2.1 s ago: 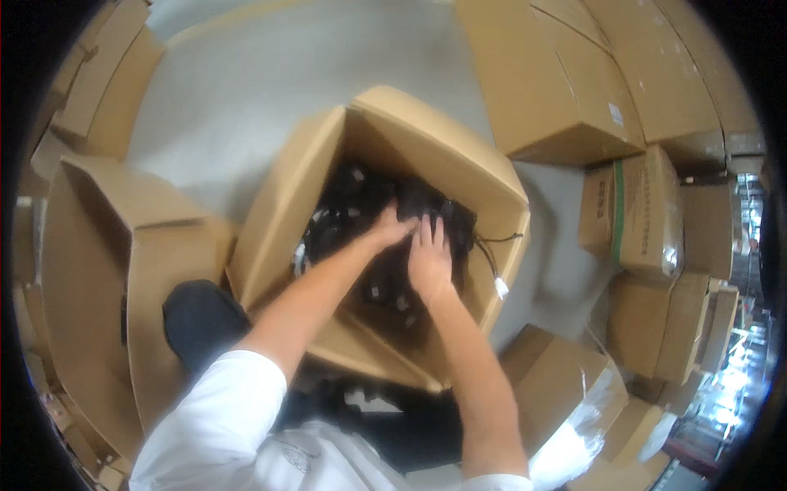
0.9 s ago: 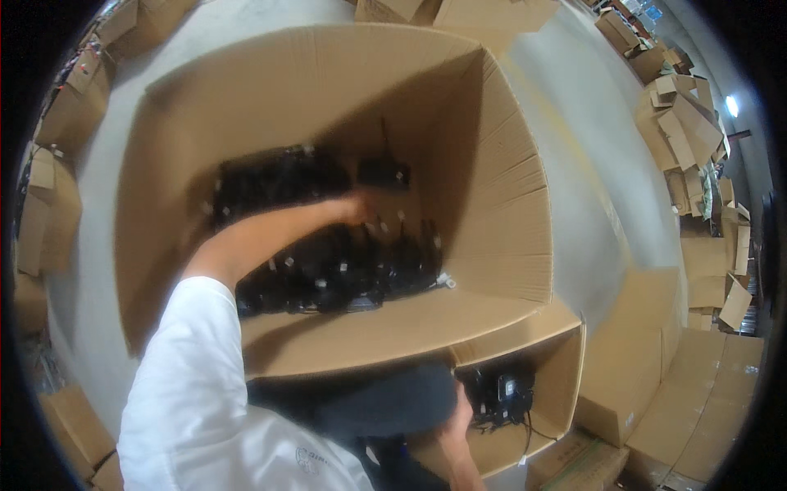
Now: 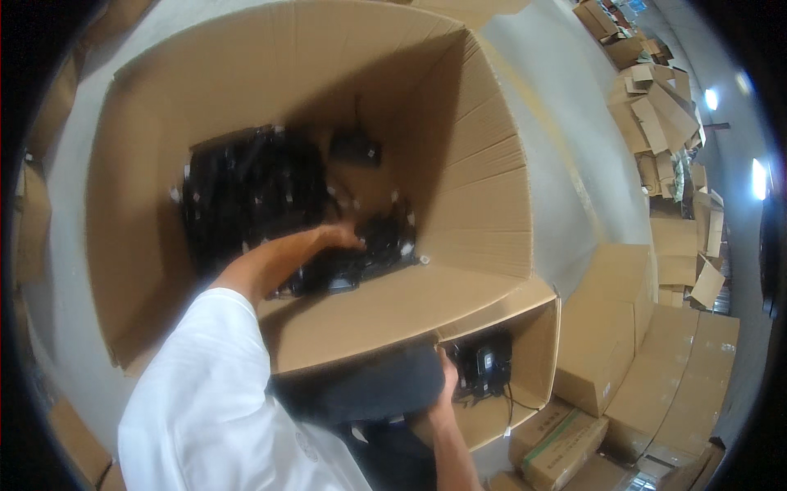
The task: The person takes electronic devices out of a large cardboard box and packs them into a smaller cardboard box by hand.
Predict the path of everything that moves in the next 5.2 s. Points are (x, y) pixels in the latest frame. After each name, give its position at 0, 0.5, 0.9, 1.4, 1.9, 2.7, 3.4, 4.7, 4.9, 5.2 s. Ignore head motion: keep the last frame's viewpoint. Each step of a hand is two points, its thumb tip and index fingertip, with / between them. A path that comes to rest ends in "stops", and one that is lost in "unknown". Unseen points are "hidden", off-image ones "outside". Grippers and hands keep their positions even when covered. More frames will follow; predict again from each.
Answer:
pair of black devices with cables: (375, 233) (371, 168) (473, 162) (557, 320) (534, 422) (553, 413) (523, 395) (490, 326) (482, 327) (481, 326)
left hand: (365, 250)/(357, 225) (351, 179)/(346, 178) (389, 172)/(408, 145) (490, 352)/(497, 300) (501, 431)/(542, 420) (562, 428)/(605, 400) (567, 364)/(543, 356) (482, 322)/(478, 309) (484, 319)/(476, 306) (481, 315)/(472, 308)
right hand: (428, 358)/(427, 352) (425, 350)/(426, 342) (522, 346)/(545, 335) (551, 354)/(570, 342) (567, 400)/(558, 381) (563, 407)/(554, 393) (552, 402)/(543, 388) (480, 354)/(480, 348) (478, 350)/(484, 342) (478, 350)/(483, 343)

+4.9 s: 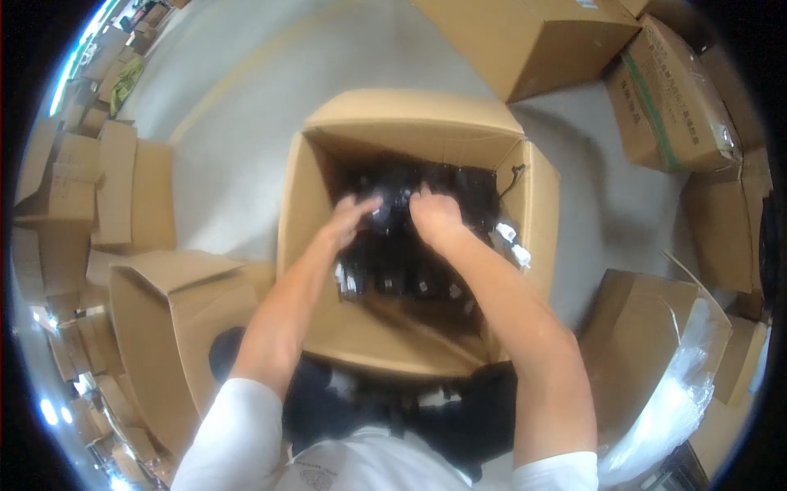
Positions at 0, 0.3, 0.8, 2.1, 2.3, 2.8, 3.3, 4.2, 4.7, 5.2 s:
pair of black devices with cables: (390, 204) (390, 205) (386, 208) (405, 191) (416, 197) (416, 197) (416, 197) (416, 197) (416, 197) hidden
black display device with cables: (228, 286) (228, 286) (228, 286) (228, 286) (228, 286) (228, 286) (228, 286) (234, 272) (177, 304) (115, 387)
black display device with cables: hidden hidden hidden hidden hidden hidden hidden hidden (195, 316) (141, 413)
left hand: (380, 200)/(375, 197) (378, 200)/(378, 202) (373, 212)/(379, 215) (408, 198)/(383, 185) (413, 202)/(383, 187) (253, 164)/(258, 142) (222, 334)/(212, 324) (244, 283)/(243, 272) (203, 325)/(191, 320) (123, 418)/(121, 378)
right hand: (424, 215)/(422, 200) (424, 215)/(422, 201) (421, 213)/(419, 200) (451, 235)/(439, 191) (457, 232)/(444, 187) (424, 242)/(434, 213) (368, 329)/(344, 299) (355, 342)/(345, 323) (338, 336)/(332, 317) (125, 387)/(136, 371)

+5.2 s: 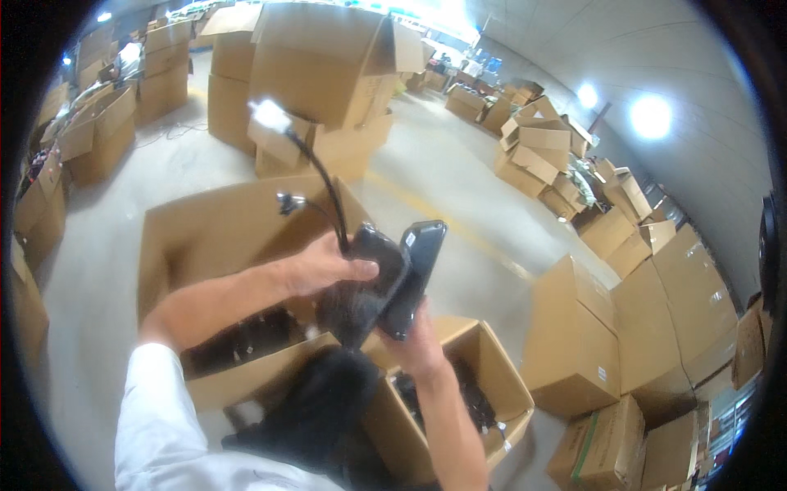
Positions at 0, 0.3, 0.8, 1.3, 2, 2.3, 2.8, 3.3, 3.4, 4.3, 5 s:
black display device with cables: (414, 276) (471, 323) (471, 355) (474, 371) (460, 409) (475, 380) (460, 404) (492, 424) (476, 416) (504, 363) (439, 360)
black display device with cables: (363, 288) (416, 294) (472, 375) (502, 371) (481, 390) (482, 312) (447, 359) (481, 404) (482, 402) (502, 365) (439, 351)
left hand: (378, 276)/(382, 262) (422, 269)/(414, 267) (458, 373)/(490, 371) (433, 377)/(451, 386) (449, 389)/(472, 371) (456, 301)/(471, 308) (427, 366)/(438, 363) (406, 351)/(419, 338) (458, 403)/(462, 364) (501, 348)/(491, 342) (439, 353)/(431, 348)
right hand: (422, 291)/(384, 278) (486, 346)/(481, 321) (502, 374)/(506, 359) (504, 414)/(519, 389) (487, 399)/(476, 391) (472, 393)/(463, 382) (484, 434)/(472, 418) (523, 452)/(519, 434) (501, 446)/(503, 431) (545, 359)/(535, 358) (463, 377)/(463, 377)

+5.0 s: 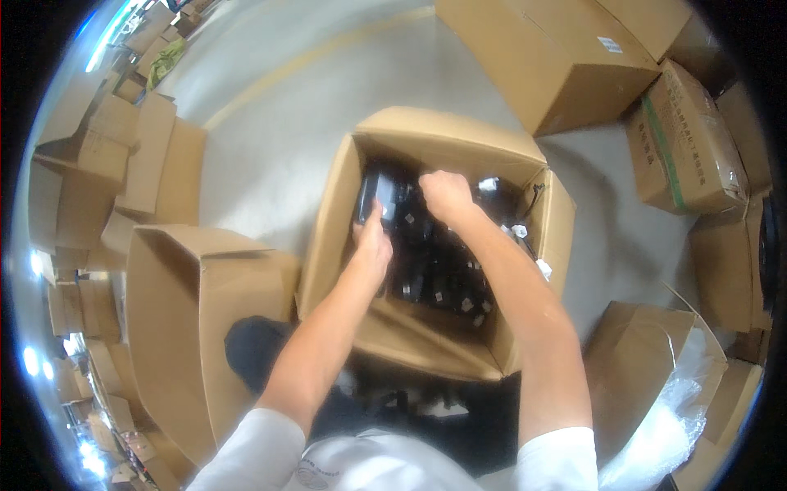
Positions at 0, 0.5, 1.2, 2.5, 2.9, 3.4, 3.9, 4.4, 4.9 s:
black display device with cables: (387, 200) (388, 203) (403, 208) (377, 224) stops
black display device with cables: (373, 196) (376, 199) (389, 202) hidden hidden hidden hidden hidden hidden
black display device with cables: hidden hidden hidden hidden (290, 278) (290, 278) (263, 307) (165, 294) (397, 219)
black display device with cables: hidden hidden hidden hidden hidden hidden (249, 321) (165, 351) (267, 350)
left hand: (376, 197)/(368, 197) (375, 207)/(373, 219) (407, 224)/(377, 204) (176, 246)/(177, 236) (253, 316)/(249, 315) (314, 288)/(314, 294) (226, 292)/(237, 293) (108, 305)/(124, 298) (186, 240)/(204, 223)
right hand: (429, 194)/(431, 193) (431, 231)/(435, 204) (431, 235)/(438, 198) (383, 345)/(384, 328) (403, 334)/(399, 318) (400, 339)/(387, 324) (394, 328)/(383, 319) (125, 391)/(138, 290) (376, 254)/(383, 205)

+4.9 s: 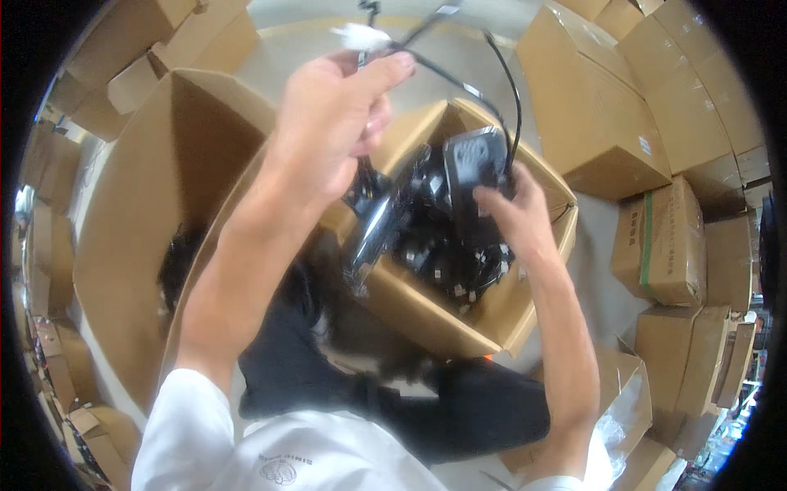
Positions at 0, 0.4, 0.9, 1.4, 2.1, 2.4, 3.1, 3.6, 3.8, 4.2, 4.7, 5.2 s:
black display device with cables: (478, 182) (400, 255) (394, 260) (401, 253) (398, 253) (400, 247) (390, 241) hidden hidden hidden hidden hidden
black display device with cables: (384, 221) (374, 141) (365, 146) (372, 166) (370, 158) (366, 164) (375, 167) (394, 166) (393, 165) (427, 197) (436, 278) (451, 293)
left hand: (406, 66)/(409, 71) (389, 61)/(392, 61) (373, 74)/(377, 83) (372, 86)/(377, 92) (381, 74)/(385, 78) (376, 73)/(380, 75) (387, 80)/(390, 79) (421, 78)/(422, 76) (421, 74)/(425, 73) (454, 117)/(458, 118) (462, 122)/(443, 113) (455, 114)/(436, 102)
right hand: (478, 194)/(488, 164) (412, 279)/(410, 253) (401, 277)/(397, 257) (401, 270)/(394, 254) (399, 274)/(400, 262) (397, 272)/(398, 270) (374, 265)/(372, 265) (411, 253)/(405, 246) (435, 197)/(416, 200) (410, 233)/(419, 198) (447, 304)/(449, 287) (452, 302)/(452, 305)

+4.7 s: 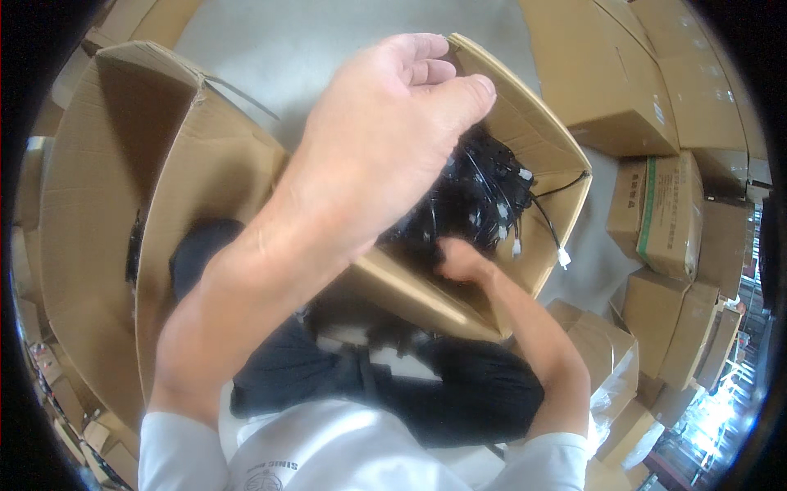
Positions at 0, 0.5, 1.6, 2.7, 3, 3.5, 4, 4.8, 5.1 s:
black display device with cables: (424, 245) (442, 258) (419, 246) stops
left hand: (495, 81)/(451, 58) (486, 68)/(442, 41) unknown
right hand: (437, 270)/(438, 249) (442, 263)/(441, 266) (420, 238)/(418, 233) (399, 262)/(403, 250) (507, 239)/(511, 229) (511, 250)/(517, 254) (513, 243)/(518, 245) (513, 252)/(518, 257) (515, 239)/(520, 245)

